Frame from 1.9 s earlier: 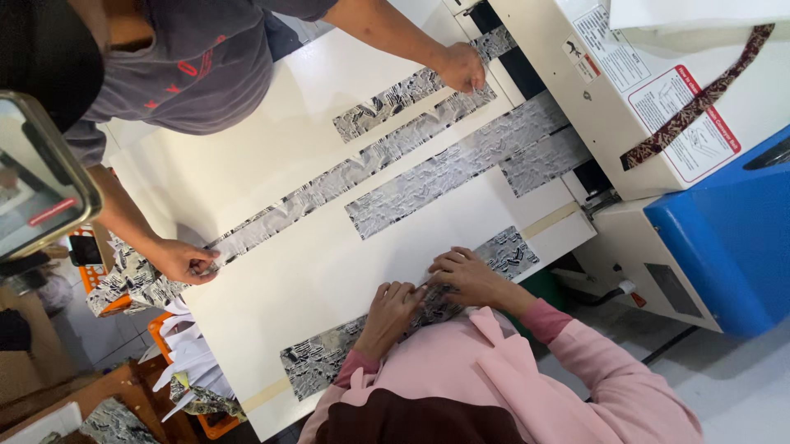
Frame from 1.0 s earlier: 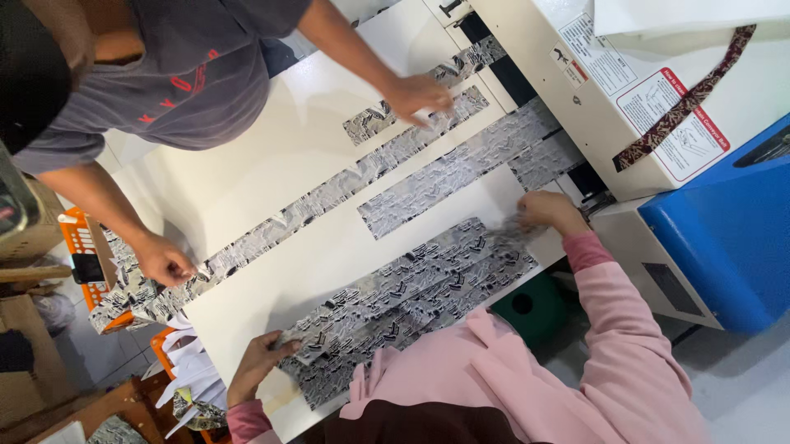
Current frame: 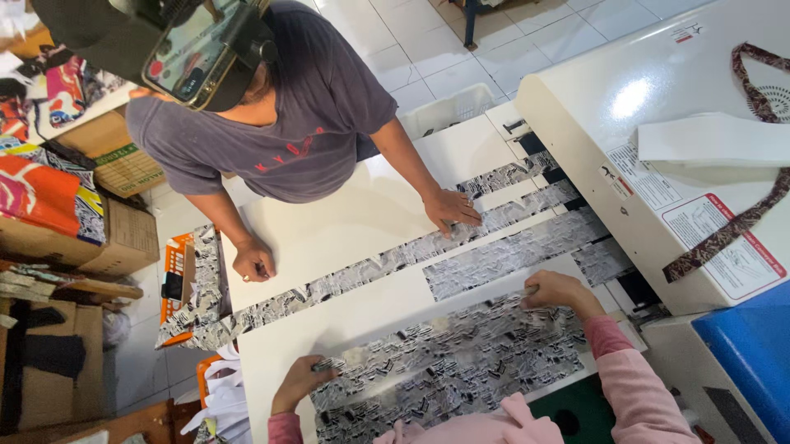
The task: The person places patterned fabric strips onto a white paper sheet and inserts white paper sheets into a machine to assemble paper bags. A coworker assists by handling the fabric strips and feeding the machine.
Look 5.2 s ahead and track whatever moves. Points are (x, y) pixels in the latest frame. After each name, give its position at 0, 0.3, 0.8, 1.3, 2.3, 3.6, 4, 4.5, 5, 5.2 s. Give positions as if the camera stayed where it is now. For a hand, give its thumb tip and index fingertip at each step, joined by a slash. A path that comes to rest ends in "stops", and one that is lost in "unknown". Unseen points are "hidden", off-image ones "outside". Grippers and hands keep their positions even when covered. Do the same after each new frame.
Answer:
black-and-white patterned fabric strip: (426, 339) (429, 338) (449, 345) (467, 340) (467, 340) (467, 340) (467, 340) (441, 333) (420, 322) (414, 329)
translucent white paper strip: (718, 139) (718, 139) (718, 139) (718, 139) outside (496, 317) (445, 337) (441, 338) (432, 324) (425, 328)
left hand: (335, 372)/(329, 368) (321, 379)/(313, 376) (314, 393)/(298, 389) (307, 388)/(284, 377) (350, 345)/(335, 327) (357, 365)/(347, 347) (332, 384)/(319, 376) (327, 395)/(309, 381) (331, 387)/(314, 376) (332, 385)/(312, 376)
right hand: (526, 305)/(531, 296) (533, 293)/(542, 282) (541, 299)/(555, 285) (618, 230)/(631, 215) (744, 159)/(757, 162) (600, 274)/(598, 272) (547, 296)/(559, 287) (556, 294)/(573, 275) (560, 285)/(576, 268) (563, 283)/(579, 265)

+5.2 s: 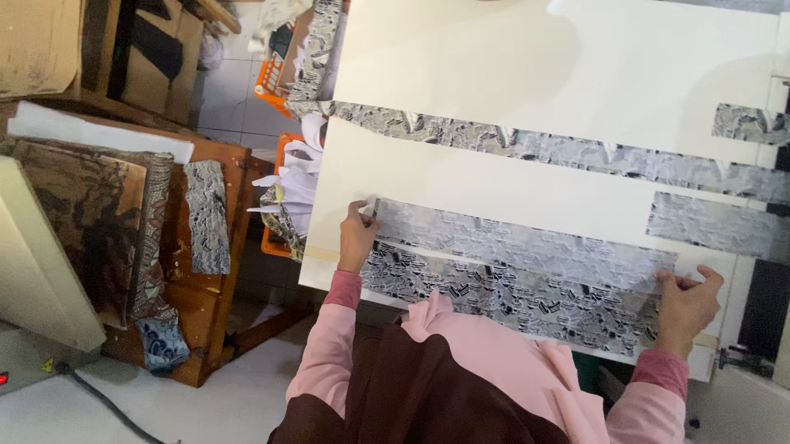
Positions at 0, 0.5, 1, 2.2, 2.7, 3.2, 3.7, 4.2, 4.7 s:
black-and-white patterned fabric strip: (518, 249) (527, 253) (599, 279) (634, 294) stops
translucent white paper strip: (518, 248) (519, 250) (577, 268) (635, 294) stops
black-and-white patterned fabric strip: (509, 300) (509, 300) (509, 300) (500, 313) (498, 318) (514, 206) (514, 222) (538, 244) (538, 244)
left hand: (377, 222)/(364, 204) (372, 228)/(366, 208) (433, 259)/(441, 239) (484, 296)/(482, 289) (421, 299)/(421, 290) (377, 181)/(376, 170) (432, 214)/(428, 185) (504, 443)/outside outside
right hand: (661, 277)/(697, 272) (659, 280)/(691, 274) (624, 263)/(682, 274) (576, 282)/(603, 269) (613, 321)/(609, 317) (658, 209)/(684, 206) (657, 222)/(693, 214) outside outside

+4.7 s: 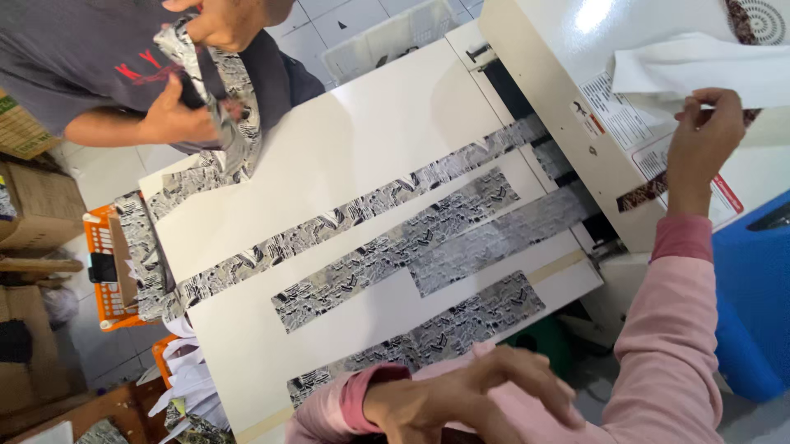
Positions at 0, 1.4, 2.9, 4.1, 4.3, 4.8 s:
black-and-white patterned fabric strip: (395, 250) (395, 250) (395, 250) (395, 250) (369, 274) (357, 267)
translucent white paper strip: (704, 72) (787, 137) (635, 223) (379, 260) stops
left hand: outside (520, 238)/(526, 226) (508, 283)/(500, 272) (279, 316)/(271, 316) (278, 318)/(264, 318) (278, 322)/(256, 315)
right hand: (690, 108)/(692, 105) (719, 134)/(710, 135) (774, 144)/(769, 129) (485, 186)/(493, 181) (485, 191)/(498, 178) (483, 187)/(496, 173)

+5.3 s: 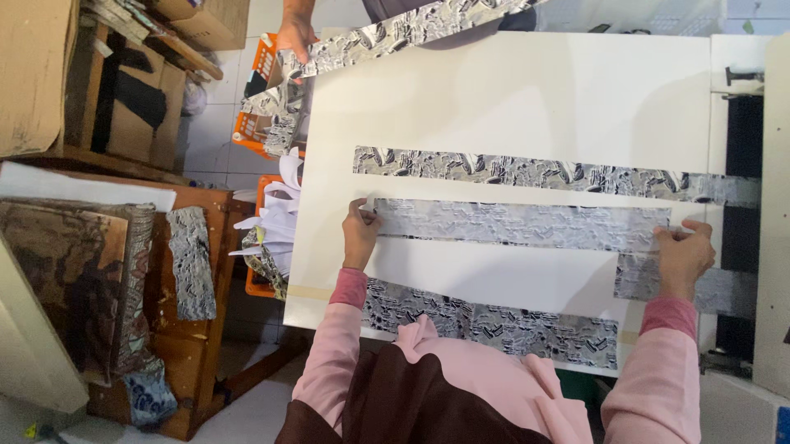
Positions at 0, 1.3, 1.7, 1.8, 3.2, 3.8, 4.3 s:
black-and-white patterned fabric strip: (518, 226) (591, 241) (582, 240) stops
translucent white paper strip: (518, 226) (587, 240) stops
black-and-white patterned fabric strip: (488, 326) (488, 326) (469, 337) (465, 337) (485, 284) (484, 360) (484, 360)
translucent white paper strip: outside outside outside outside outside (733, 306) (535, 306)
left hand: (379, 219)/(366, 200) (468, 263)/(473, 241) (470, 330)/(469, 318) (472, 330)/(468, 322) (356, 247)/(349, 231) (559, 295)/(566, 287) (356, 283)/(365, 271)
right hand: (655, 229)/(686, 220) (655, 232)/(724, 239) (601, 276)/(604, 270) (577, 291)/(584, 279) (704, 281)/(759, 281) (545, 320)/(547, 302) (663, 304)/(664, 297)

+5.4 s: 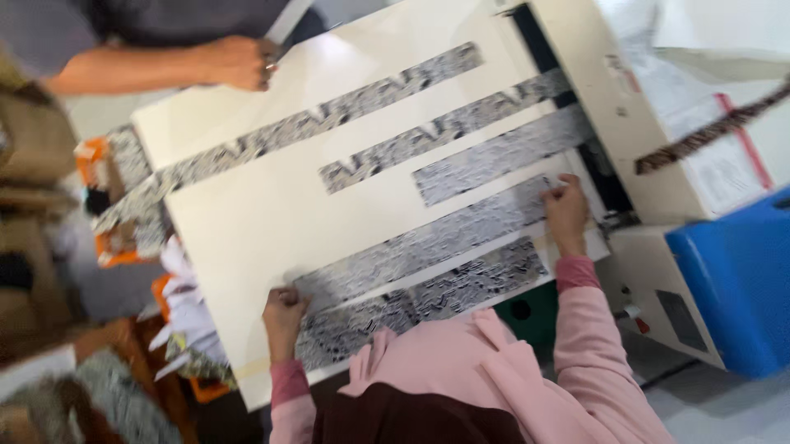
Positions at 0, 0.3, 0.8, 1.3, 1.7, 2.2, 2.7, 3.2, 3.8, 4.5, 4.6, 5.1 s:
black-and-white patterned fabric strip: (426, 244) (397, 243) (386, 245) (424, 248) (442, 234) (445, 235) (441, 224) stops
translucent white paper strip: (426, 243) (410, 241) (400, 243) (426, 247) (444, 233) (446, 234) (441, 224) stops
black-and-white patterned fabric strip: (422, 303) (422, 303) (422, 303) (422, 303) (422, 303) (422, 303) (386, 312) (404, 301) (344, 251) (309, 233) (307, 236) (304, 229)
translucent white paper strip: (722, 25) (722, 25) (722, 25) (722, 25) (722, 25) (722, 25) (722, 25) (722, 25) (722, 25) (722, 25) (722, 25) (672, 48)
left hand: (309, 296)/(293, 292) (302, 293)/(286, 287) (301, 293)/(282, 287) (351, 308)/(343, 287) (375, 293)/(367, 272) (391, 290)/(380, 269) (397, 305)/(395, 301) (383, 319)/(377, 306) (245, 280)/(246, 272) (224, 269)/(195, 264) (224, 279)/(198, 273) (239, 281)/(214, 272)
right hand: (543, 194)/(560, 178) (544, 192)/(559, 177) (540, 191)/(551, 179) (482, 217)/(528, 197) (505, 202)/(552, 187) (516, 195)/(563, 181) (418, 298)/(408, 275) (463, 289)/(465, 273) (463, 187)/(469, 184) (502, 121)/(511, 105) (595, 86)/(609, 61) (661, 38)/(654, 39)

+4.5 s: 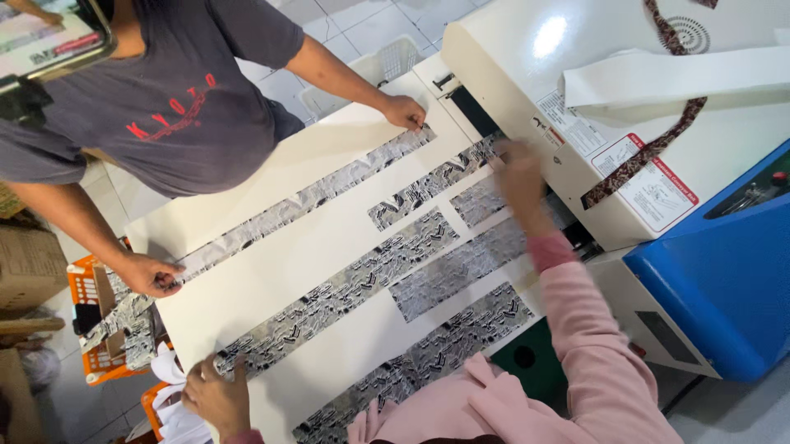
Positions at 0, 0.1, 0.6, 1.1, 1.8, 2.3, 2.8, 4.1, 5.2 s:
black-and-white patterned fabric strip: (336, 296) (334, 299) (331, 292) (331, 292) (331, 292) (331, 292) (331, 292) (334, 269) (407, 240)
translucent white paper strip: (679, 76) (679, 76) (643, 64) (689, 63) (582, 223) (471, 248) (331, 290) (312, 276) (406, 238)
left hand: (244, 357)/(213, 357) (244, 369)/(216, 367) (260, 368)/(233, 362) (256, 352)/(230, 342) (464, 233)/(473, 229) (357, 317)/(362, 311) (241, 352)/(230, 354) (241, 337)/(216, 337) (354, 306)/(336, 292)
right hand: (494, 163)/(499, 148) (567, 120)/(573, 98) (610, 74)/(604, 76) (646, 60)/(652, 62) (486, 247)/(489, 232) (537, 196)/(537, 192) (433, 219)/(439, 213) (444, 201)/(455, 181) (453, 198)/(486, 173)

